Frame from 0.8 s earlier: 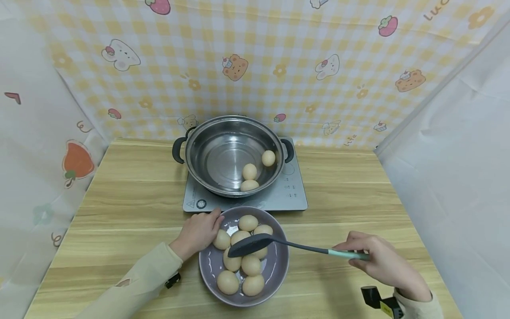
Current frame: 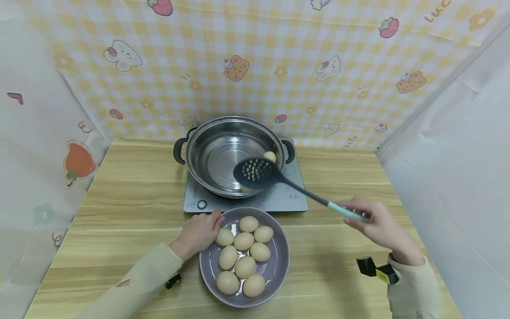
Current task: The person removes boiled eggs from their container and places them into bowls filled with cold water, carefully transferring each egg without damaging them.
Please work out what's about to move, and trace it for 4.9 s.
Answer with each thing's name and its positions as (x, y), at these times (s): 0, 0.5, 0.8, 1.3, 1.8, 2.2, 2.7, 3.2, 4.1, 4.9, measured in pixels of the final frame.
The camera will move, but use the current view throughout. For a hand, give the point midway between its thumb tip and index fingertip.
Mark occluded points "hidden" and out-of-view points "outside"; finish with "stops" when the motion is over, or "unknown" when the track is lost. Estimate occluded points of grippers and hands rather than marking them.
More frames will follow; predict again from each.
gray slotted spoon with mint handle: (287, 182) (282, 164) (280, 168) (262, 171) (248, 176) (246, 181) (250, 185) (256, 187) (289, 199) (299, 235)
light brown egg: (251, 173) (251, 173) (246, 174) (225, 177) (217, 182) (218, 183) (224, 184) (230, 180) (268, 187) (272, 242)
light brown egg: (250, 186) (250, 186) (250, 186) (238, 186) (244, 187) stops
right hand: (337, 213) (319, 191) (314, 193) (299, 194) (284, 196) (280, 199) (281, 202) (289, 205) (334, 226) (355, 260)

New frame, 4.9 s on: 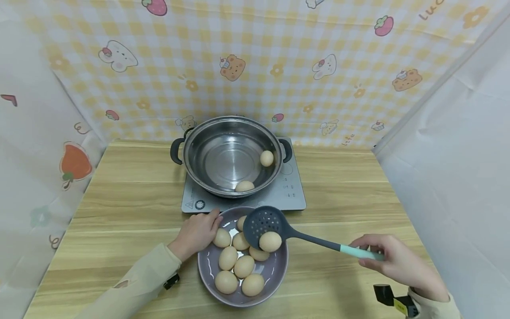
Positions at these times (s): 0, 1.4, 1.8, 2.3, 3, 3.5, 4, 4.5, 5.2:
gray slotted spoon with mint handle: (296, 234) (287, 174) (277, 172) (269, 182) (263, 187) (266, 186) (277, 191) (283, 216) (279, 227)
light brown egg: (270, 241) (265, 273) stops
light brown egg: (245, 186) (245, 186) (245, 186) (239, 186) (224, 182) (227, 179) (237, 183) (241, 217) (239, 234)
right hand: (353, 258) (335, 205) (318, 195) (312, 201) (300, 203) (303, 203) (323, 215) (336, 240) (326, 248)

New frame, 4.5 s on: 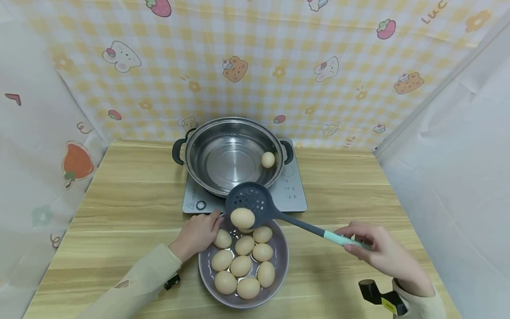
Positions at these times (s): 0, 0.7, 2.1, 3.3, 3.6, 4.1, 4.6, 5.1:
gray slotted spoon with mint handle: (284, 217) (280, 228) (287, 159) (281, 178) (273, 181) (263, 185) (255, 186) (255, 187)
light brown egg: (242, 218) (240, 235) (233, 253) stops
light brown egg: (268, 159) (268, 159) (268, 159) (253, 185) (239, 187) (227, 187) (220, 183) (217, 176)
right hand: (337, 242) (327, 250) (324, 186) (322, 188) (314, 194) (300, 199) (292, 202) (290, 204)

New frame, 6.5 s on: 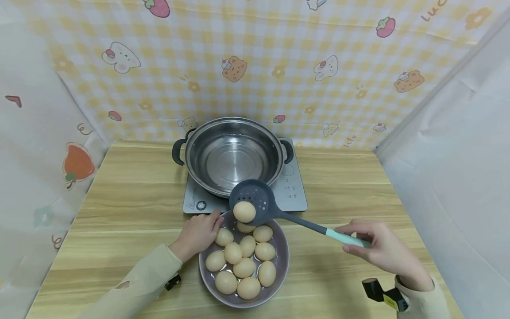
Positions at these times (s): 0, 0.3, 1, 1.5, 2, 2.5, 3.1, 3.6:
gray slotted spoon with mint handle: (287, 216) (284, 226) (282, 225) (293, 211) (326, 173) (316, 170) (312, 173) (311, 176)
light brown egg: (244, 212) (242, 230) (246, 241) (262, 245) stops
right hand: (338, 242) (334, 252) (334, 249) (344, 246) (347, 215) (326, 194) (320, 198) (318, 205)

